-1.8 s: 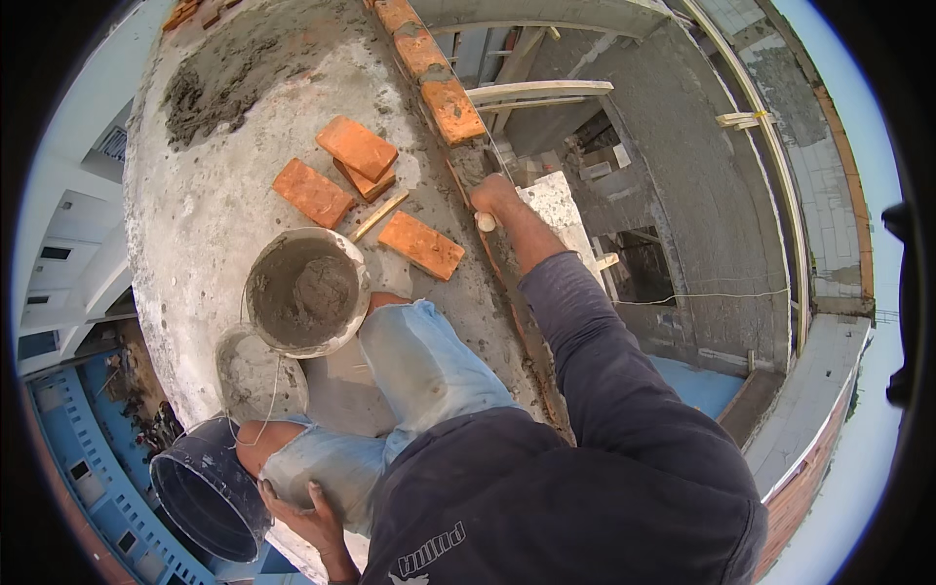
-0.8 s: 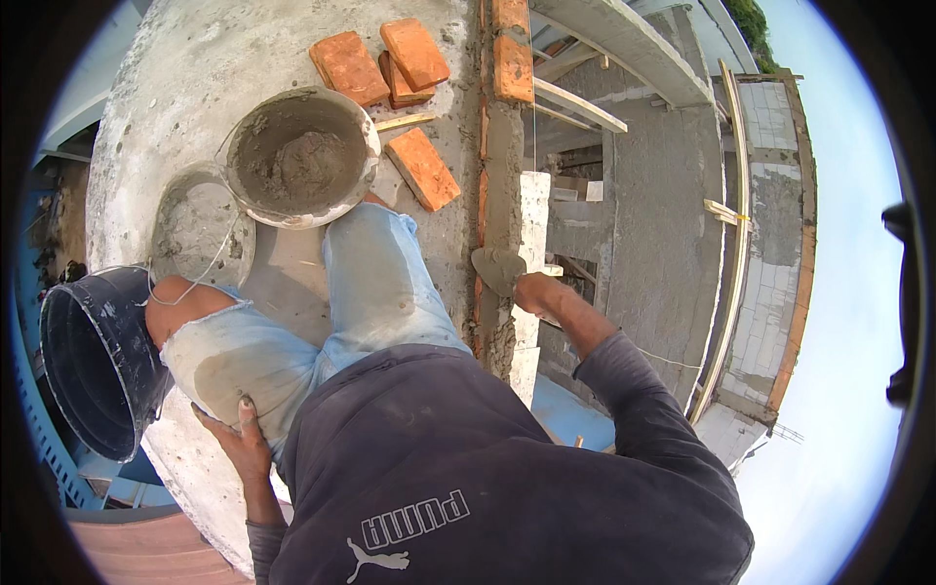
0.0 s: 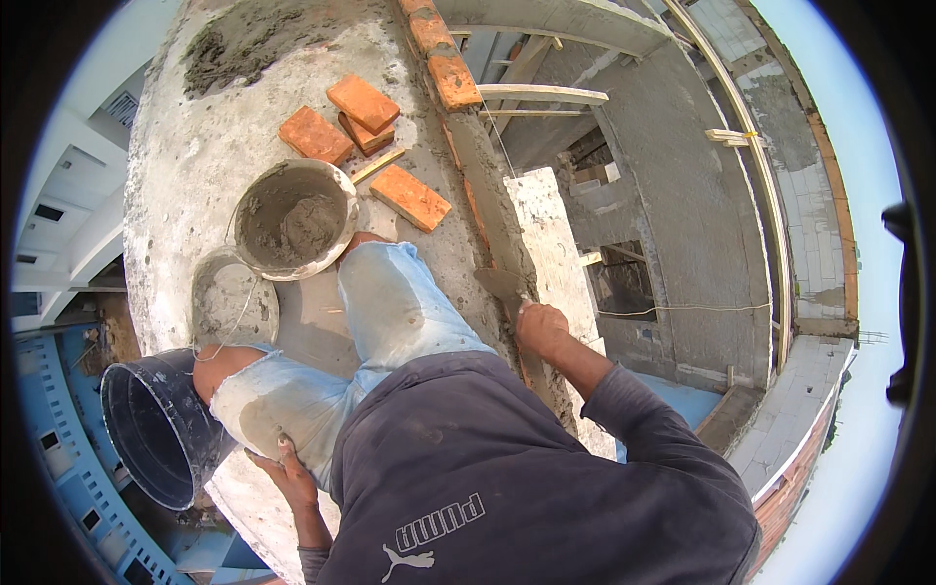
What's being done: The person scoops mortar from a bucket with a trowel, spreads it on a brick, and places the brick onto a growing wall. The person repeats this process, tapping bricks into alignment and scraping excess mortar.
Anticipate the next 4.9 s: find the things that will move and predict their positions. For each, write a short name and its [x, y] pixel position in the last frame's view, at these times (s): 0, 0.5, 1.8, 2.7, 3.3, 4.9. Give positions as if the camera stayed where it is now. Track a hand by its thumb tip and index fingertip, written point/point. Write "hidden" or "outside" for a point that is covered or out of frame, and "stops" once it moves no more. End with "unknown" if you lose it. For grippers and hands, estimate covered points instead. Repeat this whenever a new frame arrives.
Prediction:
steel trowel with wooden handle: [506, 290] [456, 306] [456, 306] [456, 306] [449, 310] [488, 143]
orange brick with dark stains: [409, 197] [408, 197] [434, 235] [475, 135] [484, 139] [475, 145]
left hand: [282, 441]/[251, 441] [280, 454]/[251, 453] [416, 228]/[412, 226] [301, 362]/[294, 357] [395, 240]/[389, 234] [464, 177]/[455, 190]
right hand: [523, 313]/[529, 321] [426, 236]/[434, 214] [442, 278]/[466, 237] [462, 165]/[485, 143] [459, 312]/[469, 312] [481, 198]/[490, 176]

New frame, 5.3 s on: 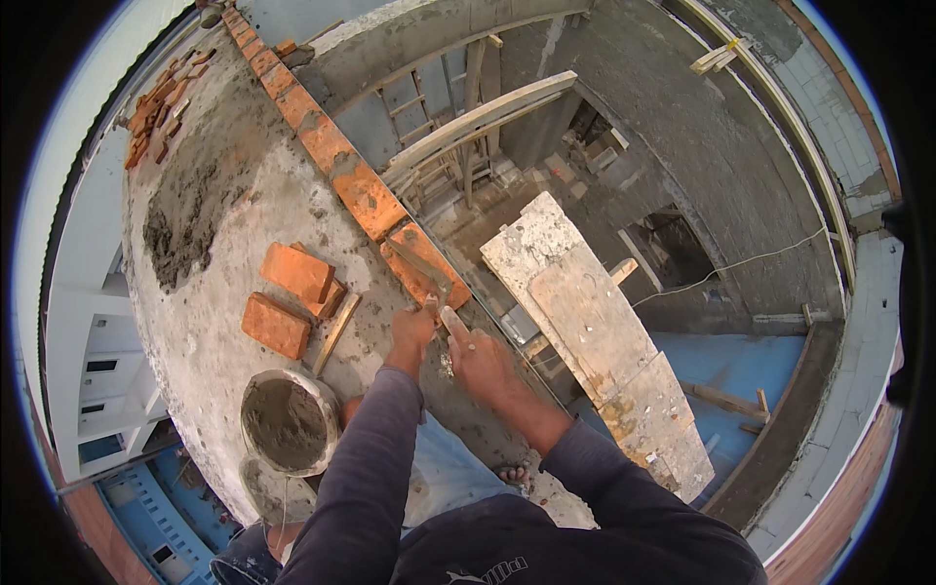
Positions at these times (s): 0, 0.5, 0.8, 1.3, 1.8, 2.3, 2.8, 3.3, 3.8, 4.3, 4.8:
steel trowel with wooden handle: [431, 282] [431, 291] [430, 291] [277, 458] [279, 484] [382, 434] [320, 493] [338, 466] [513, 376] [508, 379] [514, 384]
orange brick: [297, 272] [297, 272] [297, 272] [293, 272] [330, 354] [456, 431] [490, 344] [482, 341] [482, 348] [488, 347] [490, 352]
left hand: [431, 299]/[433, 313] [435, 298]/[433, 309] [436, 298]/[440, 317] [320, 467]/[332, 467] [337, 496]/[335, 496] [446, 449]/[438, 430] [370, 500]/[366, 490] [382, 476]/[387, 464] [493, 383]/[478, 381] [495, 376]/[488, 376] [498, 377]/[490, 380]
right hand: [452, 345]/[455, 319] [457, 350]/[459, 319] [456, 353]/[462, 324] [308, 319]/[307, 287] [333, 360]/[329, 354] [465, 472]/[481, 404] [491, 382]/[507, 336] [476, 379]/[497, 336] [523, 443]/[535, 416] [516, 435]/[528, 408] [523, 435]/[534, 410]

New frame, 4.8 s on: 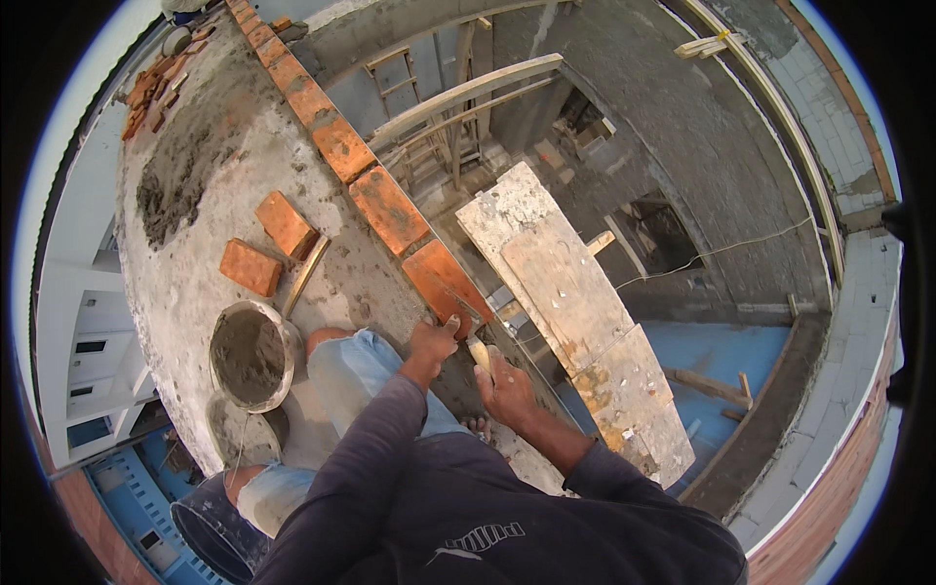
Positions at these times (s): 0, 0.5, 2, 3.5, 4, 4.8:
steel trowel with wooden handle: [467, 312] [473, 321] [322, 249] [385, 340] [345, 378] [416, 346]
orange brick: [287, 225] [287, 225] [287, 225] [467, 400] [511, 366] [517, 373]
left hand: [457, 317]/[450, 322] [458, 318]/[448, 326] [332, 268]/[354, 265] [434, 403]/[429, 392] [388, 406]/[390, 399] [438, 383]/[451, 381]
right hand: [477, 370]/[490, 347] [487, 378]/[500, 357] [347, 295]/[346, 279] [461, 442]/[493, 378] [504, 398]/[526, 359] [477, 412]/[497, 378]

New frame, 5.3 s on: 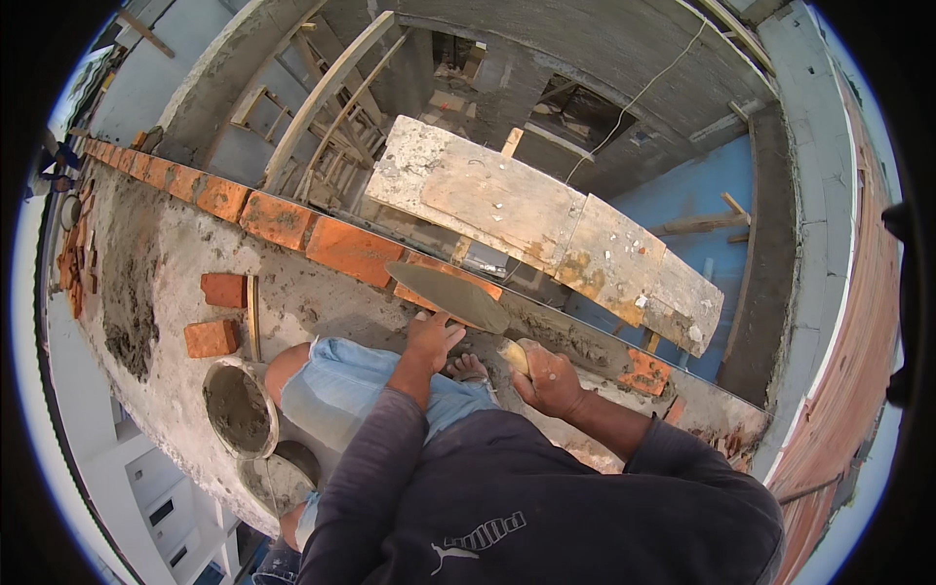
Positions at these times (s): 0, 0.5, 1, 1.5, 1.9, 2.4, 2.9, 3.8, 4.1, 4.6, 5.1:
steel trowel with wooden handle: [468, 309] [469, 312] [480, 317] [413, 289] [315, 311] [307, 319] [300, 326] [462, 359] [449, 336] [296, 403] [309, 400]
gray mortar bucket: [241, 408] [241, 408] [241, 408] [241, 408] [241, 408] [241, 408] [241, 408] [241, 408] [243, 399] [284, 406] [293, 410]
left hand: [444, 305]/[442, 306] [448, 311]/[447, 309] [450, 309]/[449, 307] [389, 326]/[380, 316] [328, 519]/[296, 530] [346, 524]/[318, 536] [344, 529]/[324, 535] [267, 422]/[287, 418] [263, 413]/[272, 405] [317, 437]/[319, 434] [398, 540]/[377, 549]
right hand: [513, 370]/[523, 340] [508, 370]/[517, 347] [520, 369]/[534, 351] [464, 359]/[473, 340] [346, 330]/[358, 316] [234, 345]/[215, 309] [229, 311]/[236, 285] [486, 385]/[497, 371] [468, 382]/[483, 356] [319, 414]/[320, 398] [238, 360]/[221, 326]

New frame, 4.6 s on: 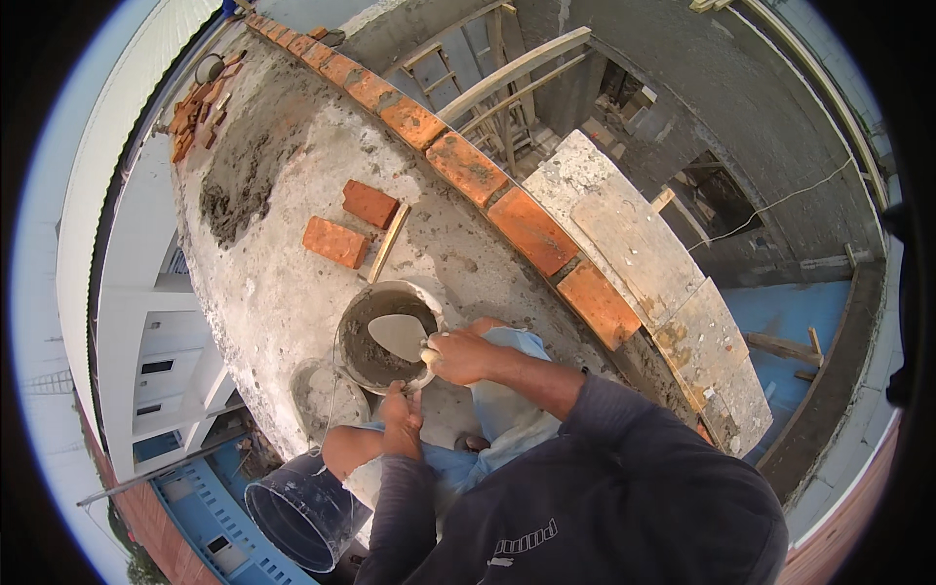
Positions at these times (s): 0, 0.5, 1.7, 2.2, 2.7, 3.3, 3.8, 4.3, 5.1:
steel trowel with wooden handle: [407, 339] [415, 342] [415, 342] [420, 340] [413, 337] [648, 369] [664, 407] [665, 415] [664, 392]
orange brick: [335, 241] [332, 242] [613, 392] [651, 371] [644, 365] [670, 386] [653, 373] stops
left hand: [397, 379]/[399, 377] [437, 507]/[401, 507] [574, 400]/[574, 377] [457, 365]/[441, 333] [419, 357]/[409, 337] [605, 470]/[634, 447] [615, 391]/[639, 361] [615, 394]/[641, 361] [614, 387]/[636, 359]
right hand: [436, 359]/[439, 345] [354, 274]/[351, 235] [602, 431]/[640, 376] [643, 403]/[669, 364] [635, 396]/[658, 358] [624, 420]/[613, 413] [653, 460]/[666, 455] [656, 456]/[669, 453] [657, 436]/[671, 434]

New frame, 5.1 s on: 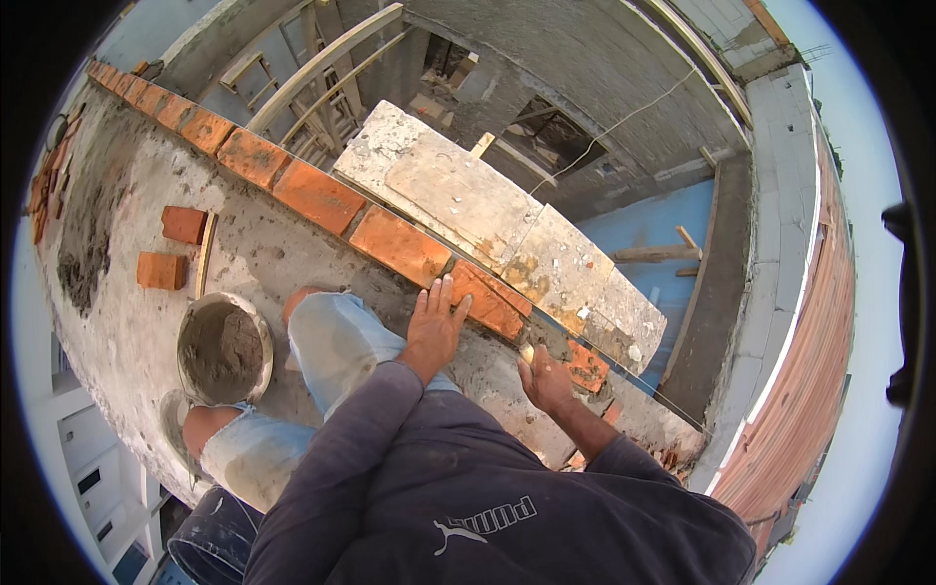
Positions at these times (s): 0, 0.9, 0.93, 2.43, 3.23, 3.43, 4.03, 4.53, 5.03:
steel trowel with wooden handle: [510, 317] [271, 311] [260, 317] [401, 330] [368, 374] [398, 358] [333, 392] [537, 391] [586, 367]
gray mortar bucket: [225, 348] [233, 342] [232, 338] [338, 326] [333, 332] [345, 334] [329, 328] [234, 275] [211, 310]
left hand: [452, 327]/[466, 293] [241, 371]/[256, 375] [239, 371]/[253, 374] [312, 397]/[292, 345] [308, 398]/[281, 353] [326, 411]/[308, 379] [283, 402]/[254, 368] [200, 328]/[203, 322] [200, 344]/[207, 338]
right hand: [520, 364]/[537, 357] [362, 344]/[365, 323] [348, 347]/[353, 330] [416, 336]/[425, 315] [409, 374]/[424, 363] [426, 364]/[434, 344] [377, 406]/[380, 407] [548, 428]/[539, 418] [580, 397]/[588, 392]

